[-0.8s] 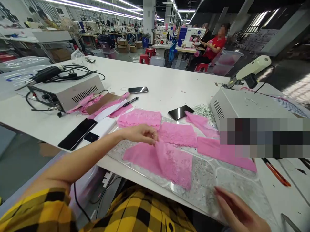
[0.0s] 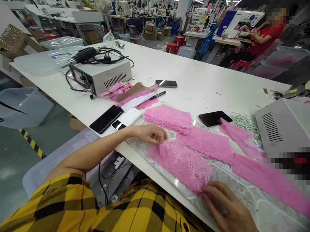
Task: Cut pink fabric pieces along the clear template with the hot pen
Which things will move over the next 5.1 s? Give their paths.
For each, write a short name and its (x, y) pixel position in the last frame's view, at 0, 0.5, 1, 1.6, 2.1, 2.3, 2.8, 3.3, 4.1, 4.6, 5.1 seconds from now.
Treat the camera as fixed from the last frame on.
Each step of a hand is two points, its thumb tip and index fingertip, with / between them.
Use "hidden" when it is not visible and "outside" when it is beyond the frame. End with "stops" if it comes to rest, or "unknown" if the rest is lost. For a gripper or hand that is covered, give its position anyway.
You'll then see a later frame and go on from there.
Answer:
pink lace panel with mesh lining: (185, 166) (181, 166) (179, 161) (180, 163) (198, 173) (205, 174) (212, 154) (236, 159) (190, 107) (167, 113) (169, 115)
pink lace panel with mesh lining: (155, 155) hidden hidden hidden (183, 162) (183, 156) (170, 138) (200, 134) (190, 111) (168, 117) hidden
left hand: (158, 145)/(159, 146) (149, 150)/(155, 152) (151, 151)/(152, 155) (150, 153)/(152, 155) (181, 147)/(177, 148) (206, 144)/(202, 149) (220, 117)/(214, 119) (266, 110)/(277, 112) (164, 92)/(163, 95) (147, 112)/(146, 114) (180, 144)/(179, 143)

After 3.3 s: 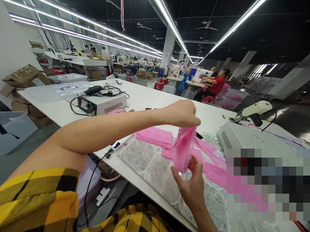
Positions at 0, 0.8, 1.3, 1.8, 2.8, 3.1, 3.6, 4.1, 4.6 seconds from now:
pink lace panel with mesh lining: (184, 148) (169, 127) (155, 133) stops
pink lace panel with mesh lining: (181, 150) (169, 128) (155, 135) hidden hidden hidden hidden hidden hidden
pink lace piece: (185, 156) (185, 156) (185, 156) (185, 156) (181, 151) (182, 150) (161, 171) (165, 173) (165, 173)
left hand: (190, 123)/(188, 123) (151, 117)/(151, 119) (139, 132)/(139, 134) (166, 158)/(165, 157) (168, 148)/(165, 151) (163, 147)/(164, 150) (141, 158)/(141, 162) (165, 154)/(164, 157) (164, 154)/(163, 157)
right hand: (174, 167)/(188, 155) (182, 130)/(181, 133) (169, 142)/(165, 141) (191, 164)/(188, 161) (189, 161)/(188, 157) (197, 162)/(193, 159) (178, 181)/(172, 179) (181, 159)/(180, 159) (181, 160)/(180, 160)

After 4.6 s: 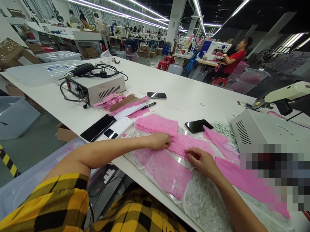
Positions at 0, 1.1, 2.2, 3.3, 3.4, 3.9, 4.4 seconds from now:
pink lace piece: (192, 146) (202, 145) (238, 212) (236, 215) stops
plain pink mesh piece: (247, 183) (247, 183) (247, 183) (247, 183) (247, 183) (248, 177) (249, 176)
left hand: (167, 146)/(166, 149) (197, 151)/(187, 149) (202, 197)/(204, 199) (220, 169)/(217, 166) (217, 166)/(216, 167) (226, 171)/(224, 165) (228, 170)/(225, 165)
right hand: (187, 154)/(185, 153) (200, 134)/(199, 134) outside (298, 231)/outside unknown

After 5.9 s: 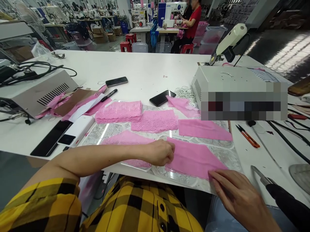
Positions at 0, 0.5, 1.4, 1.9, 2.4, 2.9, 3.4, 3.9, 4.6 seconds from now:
plain pink mesh piece: hidden hidden hidden (192, 155) (185, 151) (162, 135) (135, 151) (137, 152) (126, 145)
left hand: (168, 160)/(168, 166) (168, 160)/(169, 165) (167, 161)/(168, 166) (172, 171)/(172, 165) (171, 164)/(171, 165) (160, 142)/(161, 150) (137, 142)/(136, 144) (128, 142)/(132, 144) (118, 155)/(127, 152)
right hand: (214, 180)/(209, 173) (180, 170)/(176, 171) (176, 169)/(175, 172) (178, 167)/(178, 171) (203, 165)/(199, 160) (170, 142)/(165, 140) (156, 152)/(152, 149) (161, 149)/(163, 151) (152, 160)/(149, 162)

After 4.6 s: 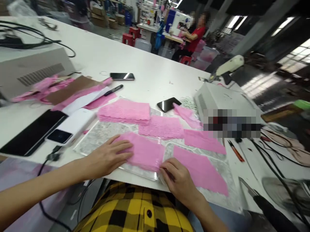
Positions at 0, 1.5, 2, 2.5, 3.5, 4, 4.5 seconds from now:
black hot pen: (269, 211) outside outside outside outside outside outside
plain pink mesh piece: (141, 151) (165, 159) stops
left hand: (127, 159)/(135, 156) (214, 184)/(228, 186) (212, 185)/(224, 186) (213, 186)/(224, 187) stops
right hand: (166, 168)/(162, 170) (267, 218)/(287, 225) outside unknown

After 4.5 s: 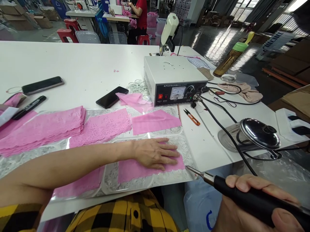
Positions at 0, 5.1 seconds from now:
black hot pen: (249, 198) (120, 191)
left hand: (165, 171)/(176, 165) (82, 196)/(94, 185)
right hand: (266, 213)/(265, 194) (125, 192)/(125, 179)

